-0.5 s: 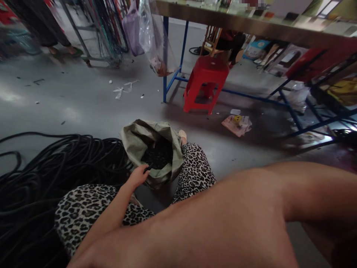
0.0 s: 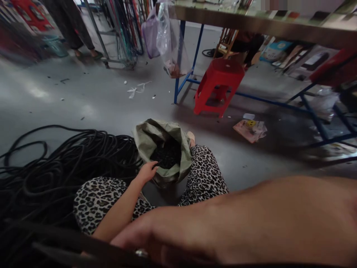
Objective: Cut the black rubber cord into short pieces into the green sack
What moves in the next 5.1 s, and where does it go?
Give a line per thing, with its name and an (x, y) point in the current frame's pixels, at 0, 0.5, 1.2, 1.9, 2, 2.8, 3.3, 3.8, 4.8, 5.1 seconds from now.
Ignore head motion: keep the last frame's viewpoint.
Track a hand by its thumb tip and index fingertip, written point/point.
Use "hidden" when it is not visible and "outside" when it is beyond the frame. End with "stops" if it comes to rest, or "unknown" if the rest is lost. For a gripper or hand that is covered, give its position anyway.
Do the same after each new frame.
black-handled scissors: hidden (181, 219) (177, 168) (177, 168) (176, 168) (177, 171) (179, 169) (179, 171) stops
long black rubber cord: (156, 165) (150, 156) (155, 159) (165, 161) (165, 162) (165, 164) (162, 165) stops
left hand: (158, 167)/(158, 162) (152, 157)/(151, 155) (156, 160)/(157, 159) (166, 162)/(166, 161) (166, 163)/(166, 161) (166, 166)/(166, 163) (161, 168)/(163, 164) stops

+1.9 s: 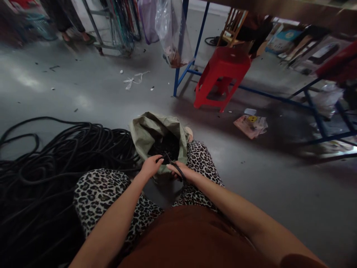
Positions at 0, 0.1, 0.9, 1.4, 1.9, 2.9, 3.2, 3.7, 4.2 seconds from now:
left hand: (163, 159)/(163, 157) (163, 159)/(163, 157) (163, 163)/(163, 159) (158, 164)/(160, 160) (158, 166)/(159, 162) (157, 163)/(157, 159) (158, 163)/(159, 160) stops

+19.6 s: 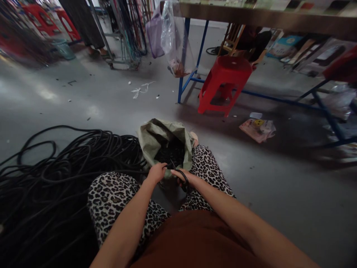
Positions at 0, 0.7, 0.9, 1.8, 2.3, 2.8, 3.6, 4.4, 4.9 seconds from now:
black-handled scissors: (179, 171) (179, 172) (180, 174) (185, 170) (188, 166) (185, 168) (181, 171) (181, 172) (182, 173)
long black rubber cord: (166, 167) (168, 168) (168, 168) (174, 170) (174, 169) (166, 161) (166, 165) (167, 167) (167, 168)
left hand: (166, 168)/(167, 165) (167, 169)/(168, 166) (166, 170)/(167, 166) (172, 173)/(175, 169) (171, 174)/(173, 169) (165, 164)/(166, 160) (166, 166)/(167, 163) (166, 168)/(168, 165) (166, 170)/(168, 168)
right hand: (171, 171)/(173, 176) (173, 173)/(176, 177) (174, 173)/(177, 178) (179, 167)/(179, 167) (182, 166)/(182, 165) unknown

